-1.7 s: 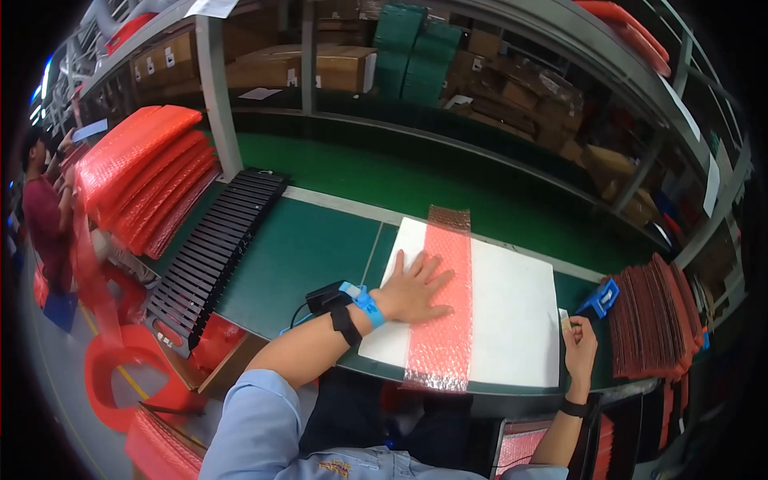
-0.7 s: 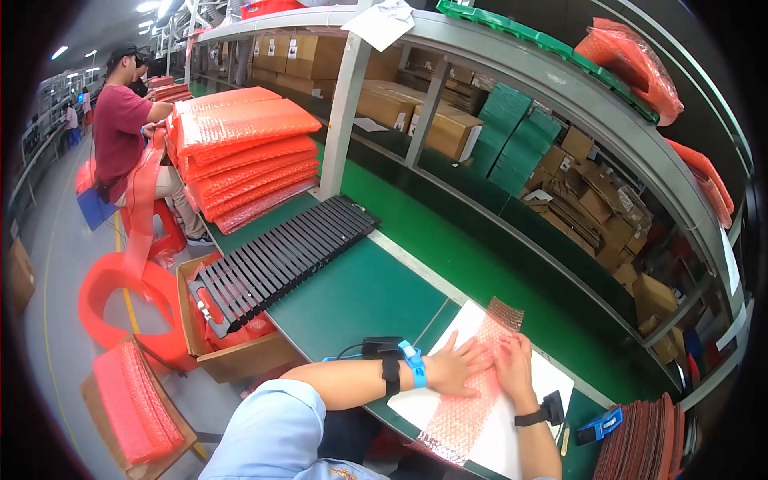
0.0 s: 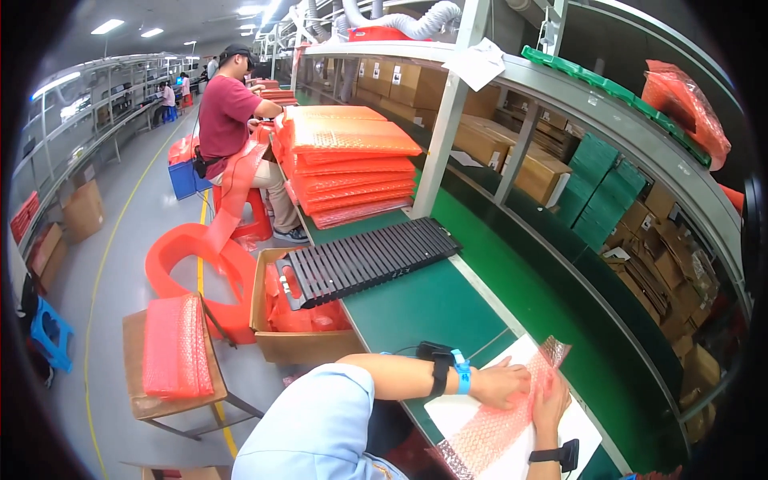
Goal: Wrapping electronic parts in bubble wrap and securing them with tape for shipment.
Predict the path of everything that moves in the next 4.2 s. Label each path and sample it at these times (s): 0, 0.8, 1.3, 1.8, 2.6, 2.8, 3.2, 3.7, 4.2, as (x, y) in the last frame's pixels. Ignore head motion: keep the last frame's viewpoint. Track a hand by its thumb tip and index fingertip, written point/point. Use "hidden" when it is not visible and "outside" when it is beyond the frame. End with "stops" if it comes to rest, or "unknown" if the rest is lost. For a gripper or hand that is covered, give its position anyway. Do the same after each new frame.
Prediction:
long pink bubble wrap strip: (506, 410) (495, 443) (489, 438) (488, 441) (490, 441) (490, 439) (491, 435) (496, 432) (524, 420)
left hand: (507, 407)/(524, 391) (353, 462)/(389, 470) (235, 432)/(307, 449) unknown
right hand: (541, 390)/(552, 374) (544, 414)/(547, 408) (540, 405)/(541, 400) stops

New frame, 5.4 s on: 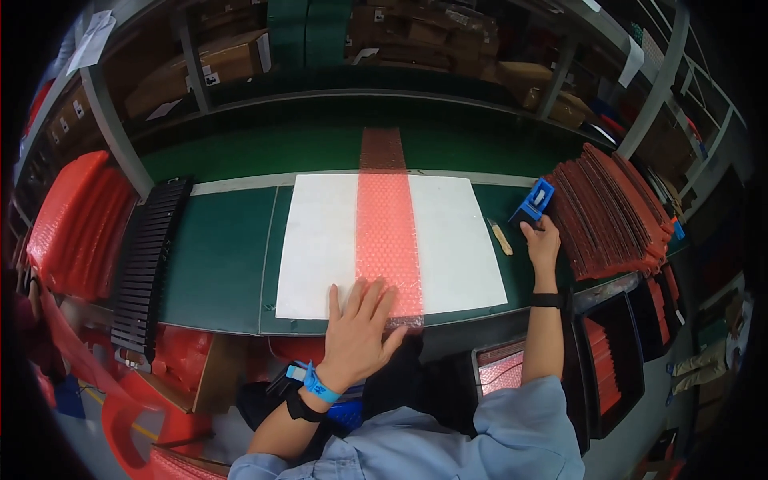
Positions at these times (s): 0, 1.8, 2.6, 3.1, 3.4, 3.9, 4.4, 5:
long pink bubble wrap strip: (388, 240) (404, 245) (411, 232) (273, 392) (239, 401) (250, 393) (262, 397) (247, 407)
blue tape dispenser: (534, 203) (418, 194) stops
left hand: (403, 328)/(391, 289) (285, 379)/(284, 374) (304, 373)/(300, 363) (246, 383)/(246, 374) (192, 395)/(191, 385) (184, 406)/(180, 399) (257, 399)/(256, 398) (190, 393)/(187, 388)
right hand: (531, 219)/(539, 218) (277, 315)/(274, 310) (258, 314)/(254, 307) (308, 402)/(304, 394) (310, 406)/(304, 398) (323, 384)/(318, 383) (271, 399)/(261, 387) (340, 416)/(341, 413)

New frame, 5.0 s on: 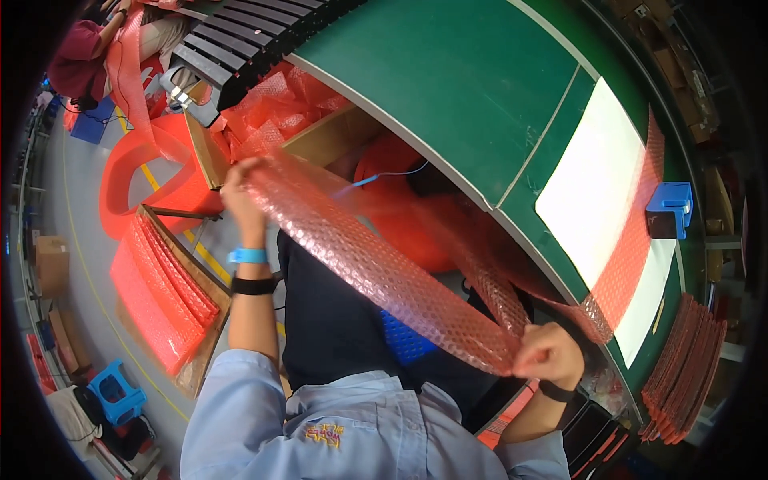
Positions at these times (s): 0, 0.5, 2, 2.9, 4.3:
long pink bubble wrap strip: (372, 274) (332, 236) (277, 255) (374, 206) (498, 296)
left hand: (258, 172)/(258, 162) (191, 198)/(194, 192) (78, 203)/(78, 203) (255, 208)/(257, 176) (419, 249)/(432, 210)
right hand: (517, 385)/(517, 379) (482, 301)/(494, 278) (492, 269)/(491, 267) (402, 249)/(398, 242) (494, 267)/(482, 277)

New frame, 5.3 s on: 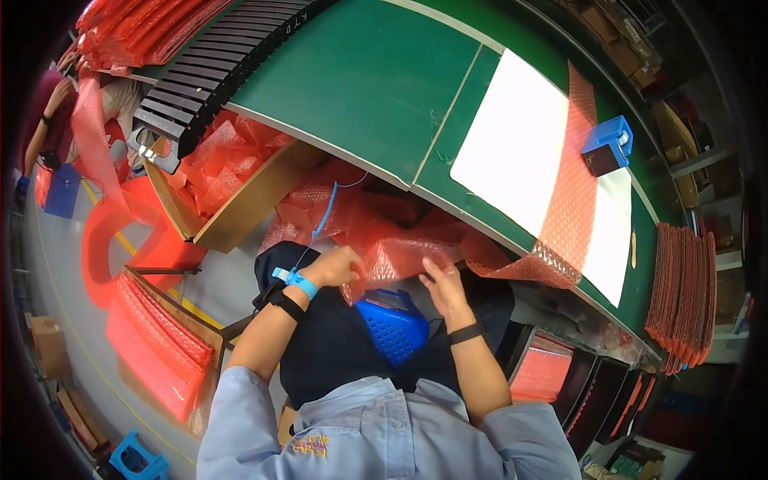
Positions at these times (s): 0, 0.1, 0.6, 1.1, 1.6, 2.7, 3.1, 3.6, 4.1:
long pink bubble wrap strip: (402, 256) (406, 256) (417, 253) (458, 283) (475, 277) (407, 309) (385, 232) (402, 254) (369, 352)
left hand: (349, 275)/(357, 270) (348, 278)/(356, 273) (342, 265)/(349, 261) (420, 275)/(424, 233) (449, 285)/(445, 268) (321, 216)/(326, 204) (355, 237)/(351, 225) (356, 255)/(361, 242) (288, 211)/(294, 203)
right hand: (426, 261)/(431, 249) (423, 266)/(427, 254) (464, 267)/(476, 245) (430, 288)/(452, 260) (433, 304)/(449, 282) (511, 364)/(505, 361) (381, 332)/(388, 297) (384, 266)/(404, 232) (456, 433)/(483, 438)

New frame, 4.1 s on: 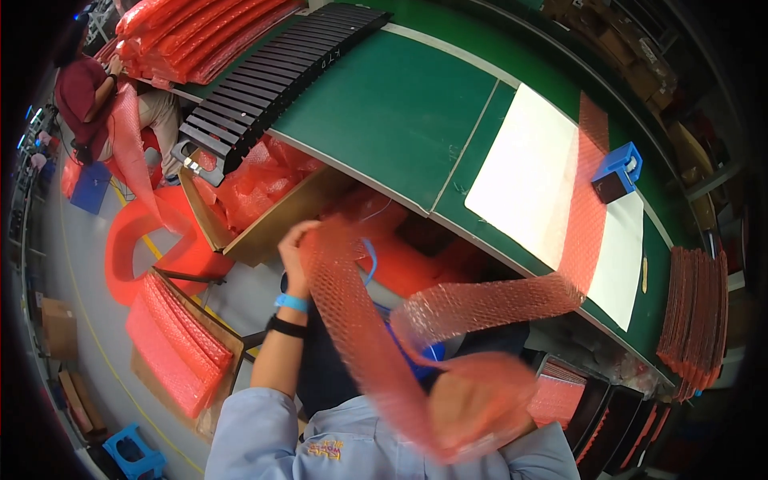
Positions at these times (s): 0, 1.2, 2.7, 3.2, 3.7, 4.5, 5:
long pink bubble wrap strip: (378, 354) (297, 306) (366, 299) (399, 280) (409, 322) (412, 306) (390, 262)
left hand: (313, 234)/(318, 227) (200, 254)/(198, 249) (204, 223)/(208, 217) (329, 248)/(322, 245) (361, 307)/(358, 304) (374, 271)/(374, 267) (242, 229)/(246, 223)
right hand: (452, 426)/(476, 432) (359, 374)/(359, 348) (541, 301)/(553, 289) (468, 307)/(473, 288) (428, 332)/(426, 327) (435, 359)/(437, 353) (568, 307)/(571, 304)

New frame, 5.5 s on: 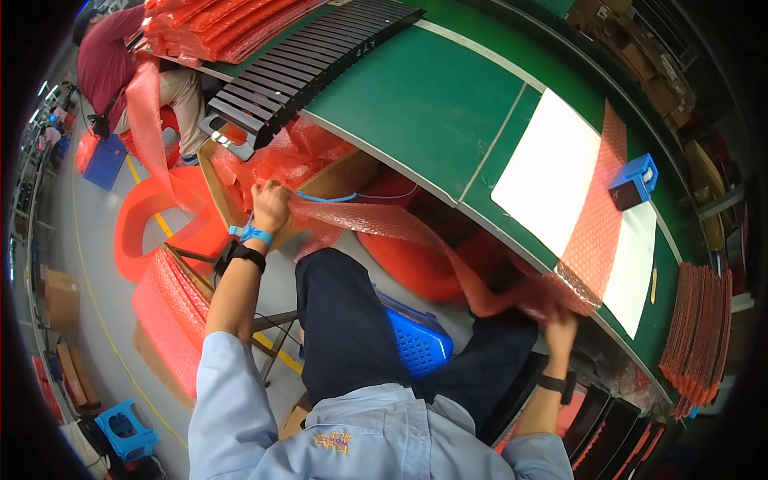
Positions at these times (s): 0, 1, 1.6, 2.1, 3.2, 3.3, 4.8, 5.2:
long pink bubble wrap strip: (414, 234) (604, 204) (604, 204) (604, 204) (604, 204) (604, 204) (599, 185) (597, 192)
blue tape dispenser: (634, 182) (634, 182) (634, 182) (634, 182) (634, 182) (634, 182) (642, 165) (675, 244)
left hand: (289, 199)/(295, 195) (300, 294)/(303, 307) (272, 384)/(282, 386) (244, 320)/(253, 317) (432, 159)/(435, 172) (437, 147)/(440, 166) (664, 159)/(670, 155) (659, 150)/(665, 150)
right hand: (563, 314)/(564, 306) (434, 342)/(431, 328) (459, 318)/(451, 300) (636, 318)/(634, 307) (693, 261)/(706, 259) (694, 260)/(707, 257) (693, 192)/(695, 184) (702, 254)/(705, 247)

